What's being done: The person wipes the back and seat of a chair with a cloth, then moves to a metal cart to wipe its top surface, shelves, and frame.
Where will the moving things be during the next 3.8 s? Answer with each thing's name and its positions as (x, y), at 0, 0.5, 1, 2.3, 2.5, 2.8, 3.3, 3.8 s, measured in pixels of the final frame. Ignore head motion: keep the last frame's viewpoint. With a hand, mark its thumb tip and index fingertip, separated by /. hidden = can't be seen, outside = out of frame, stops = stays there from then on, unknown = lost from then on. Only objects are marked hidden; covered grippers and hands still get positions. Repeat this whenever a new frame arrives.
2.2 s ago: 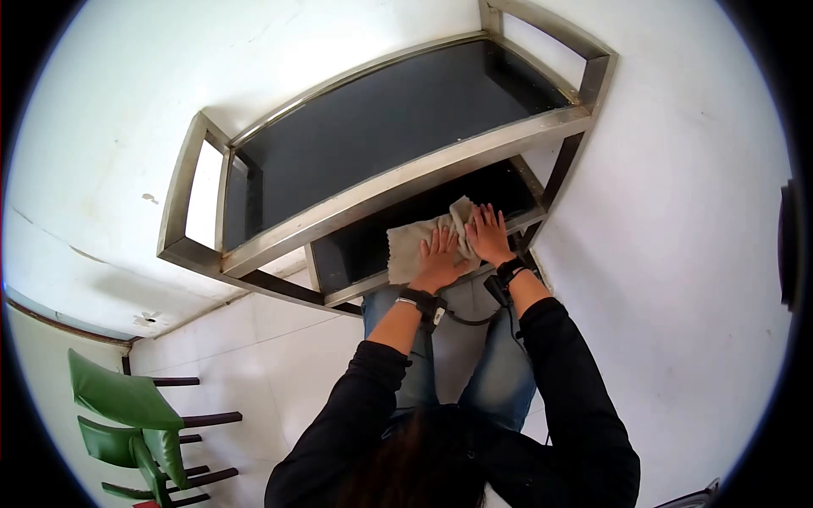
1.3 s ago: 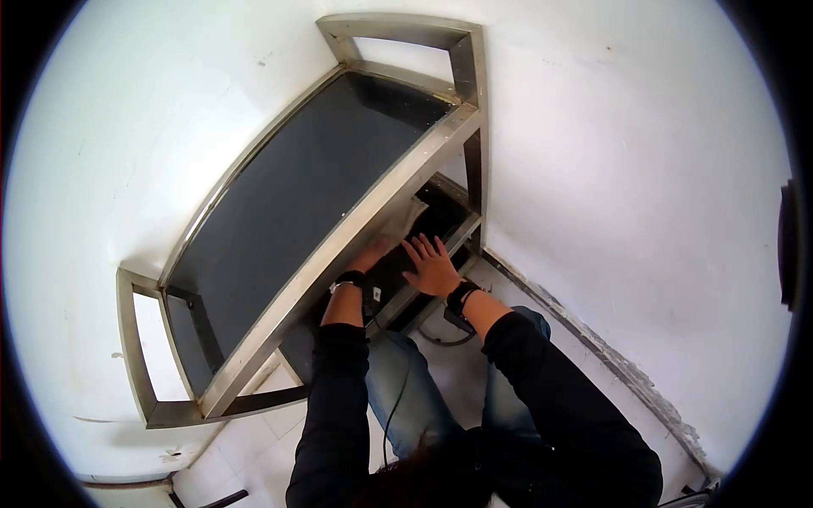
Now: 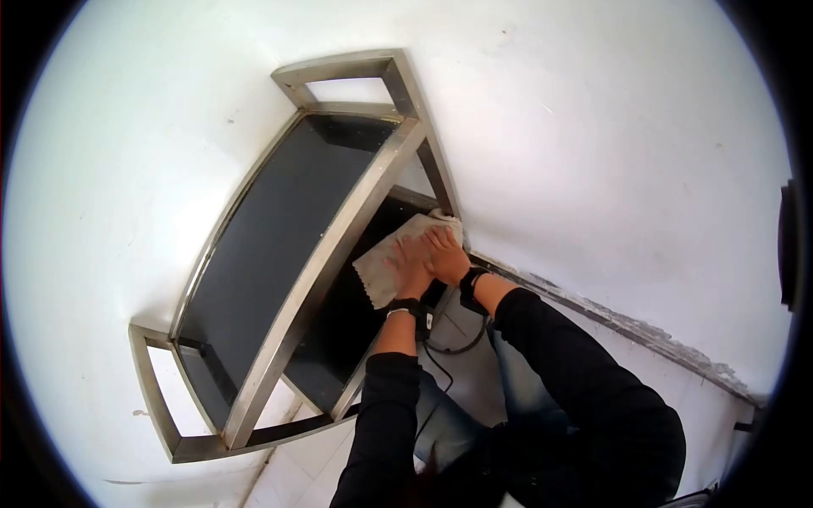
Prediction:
beige cleaning cloth: (405, 254) (379, 312) (394, 274) (394, 263) (394, 253) (398, 240) (392, 259) (382, 315)
left hand: (430, 265)/(418, 238) (392, 340)/(385, 313) (415, 300)/(405, 268) (417, 277)/(401, 254) (410, 267)/(397, 243) (399, 252)/(391, 230) (409, 274)/(398, 251) (403, 333)/(388, 310)
right hand: (424, 263)/(422, 237) (402, 333)/(394, 305) (423, 290)/(405, 260) (419, 284)/(404, 244) (407, 271)/(403, 235) (397, 258)/(397, 224) (409, 278)/(404, 244) (405, 333)/(394, 303)

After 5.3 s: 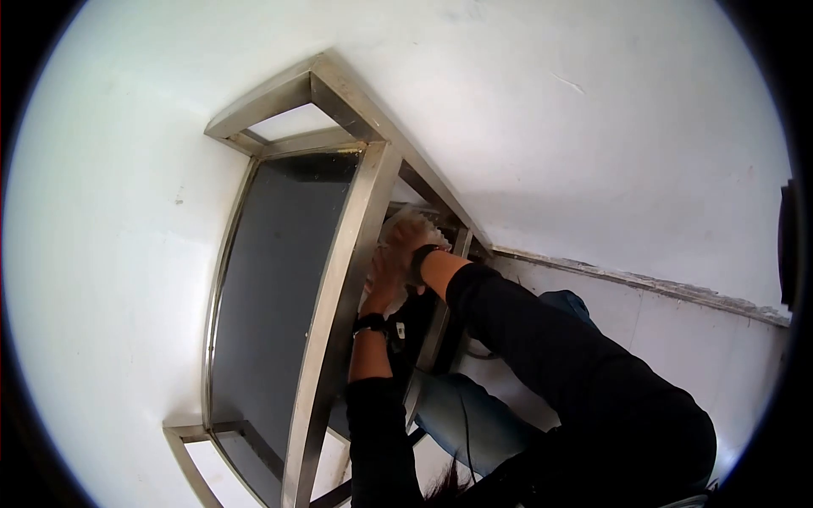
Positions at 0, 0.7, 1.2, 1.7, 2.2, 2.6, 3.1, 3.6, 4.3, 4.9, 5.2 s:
beige cleaning cloth: (401, 251) (398, 251) (424, 321) (410, 308) (412, 252) (405, 258) (418, 328) (409, 340) (410, 323) (411, 307) (430, 288)
left hand: (398, 272)/(394, 248) (415, 275)/(395, 252) (448, 341)/(429, 320) (434, 323)/(410, 302) (400, 282)/(381, 262) (385, 282)/(367, 265) (449, 337)/(423, 321) (429, 346)/(404, 335) unknown
right hand: (414, 280)/(398, 237) (412, 275)/(395, 236) (458, 335)/(436, 297) (435, 316)/(411, 285) (364, 268)/(362, 253) (378, 279)/(376, 265) (449, 340)/(428, 312) (433, 345)/(414, 331) (347, 336)/(347, 318) (429, 318)/(409, 295) (460, 289)/(438, 264)

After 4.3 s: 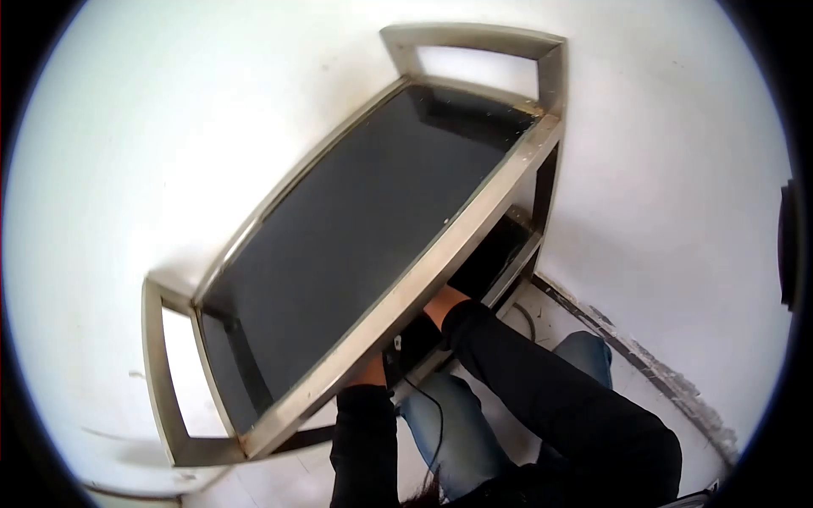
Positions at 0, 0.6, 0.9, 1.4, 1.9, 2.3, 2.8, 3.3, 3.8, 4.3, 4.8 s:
beige cleaning cloth: (462, 293) (472, 278) (492, 270) (476, 292) (444, 328) (488, 293) (455, 330) (448, 337) (452, 341) (432, 341) (460, 307)
right hand: (398, 279)/(403, 264) (487, 292)/(477, 266) (513, 285)/(506, 253) (505, 292)/(491, 275) (466, 342)/(453, 315) (508, 305)/(500, 272) (481, 346)/(477, 313) (469, 356)/(459, 324) (485, 353)/(473, 326) (451, 347)/(433, 324) (478, 315)/(461, 283)

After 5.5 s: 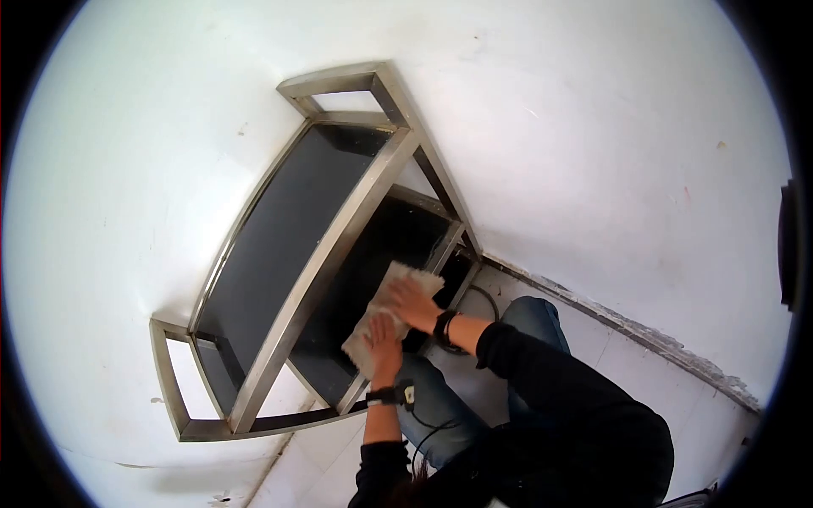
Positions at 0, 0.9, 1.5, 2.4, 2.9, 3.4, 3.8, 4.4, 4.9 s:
beige cleaning cloth: (390, 314) (416, 254) (371, 335) (420, 249) (365, 351) (394, 318) (417, 281) (392, 318) (395, 320)
left hand: (398, 341)/(385, 316) (435, 281)/(419, 250) (391, 365)/(366, 339) (441, 266)/(418, 246) (385, 364)/(359, 351) (413, 346)/(387, 326) (438, 311)/(417, 285) (410, 345)/(385, 321) (418, 350)/(398, 324)
right hand: (400, 311)/(386, 301) (444, 273)/(422, 242) (382, 331)/(366, 326) (443, 270)/(417, 239) (369, 348)/(354, 340) (412, 332)/(395, 299) (430, 286)/(424, 250) (402, 328)/(394, 298) (415, 324)/(411, 295)

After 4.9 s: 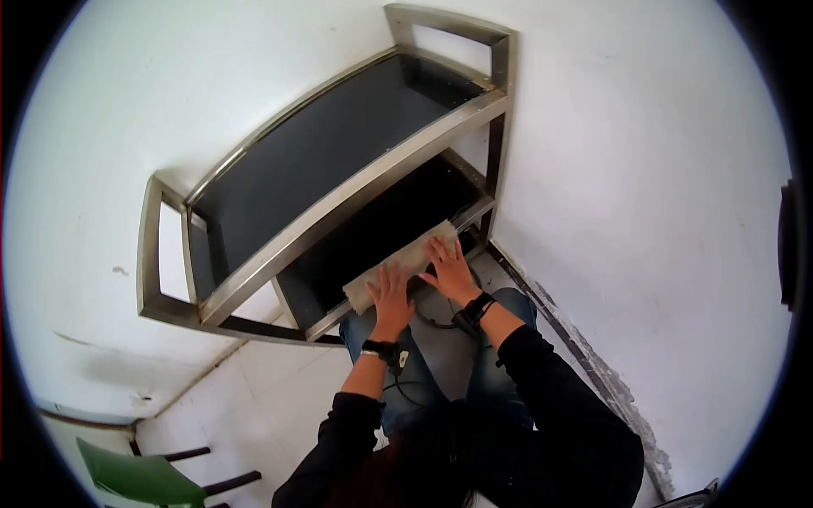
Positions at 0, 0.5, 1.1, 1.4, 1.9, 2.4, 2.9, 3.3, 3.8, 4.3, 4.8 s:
beige cleaning cloth: (403, 264) (407, 250) (380, 272) (356, 291) (413, 256) (413, 259) (419, 254) (410, 265) (402, 301) (395, 327) (388, 308)
left hand: (411, 302)/(403, 269) (415, 274)/(405, 241) (376, 298)/(373, 272) (354, 313)/(348, 289) (411, 278)/(409, 253) (414, 291)/(412, 259) (425, 286)/(419, 252) (424, 281)/(423, 255) (409, 318)/(409, 297) (395, 327)/(392, 315) (381, 308)/(387, 304)
right hand: (421, 274)/(428, 246) (420, 256)/(427, 229) (399, 286)/(396, 260) (375, 306)/(366, 282) (432, 262)/(430, 238) (430, 265)/(427, 242) (439, 253)/(434, 238) (459, 267)/(458, 252) (412, 294)/(406, 297) (397, 312)/(392, 312) (399, 287)/(390, 282)

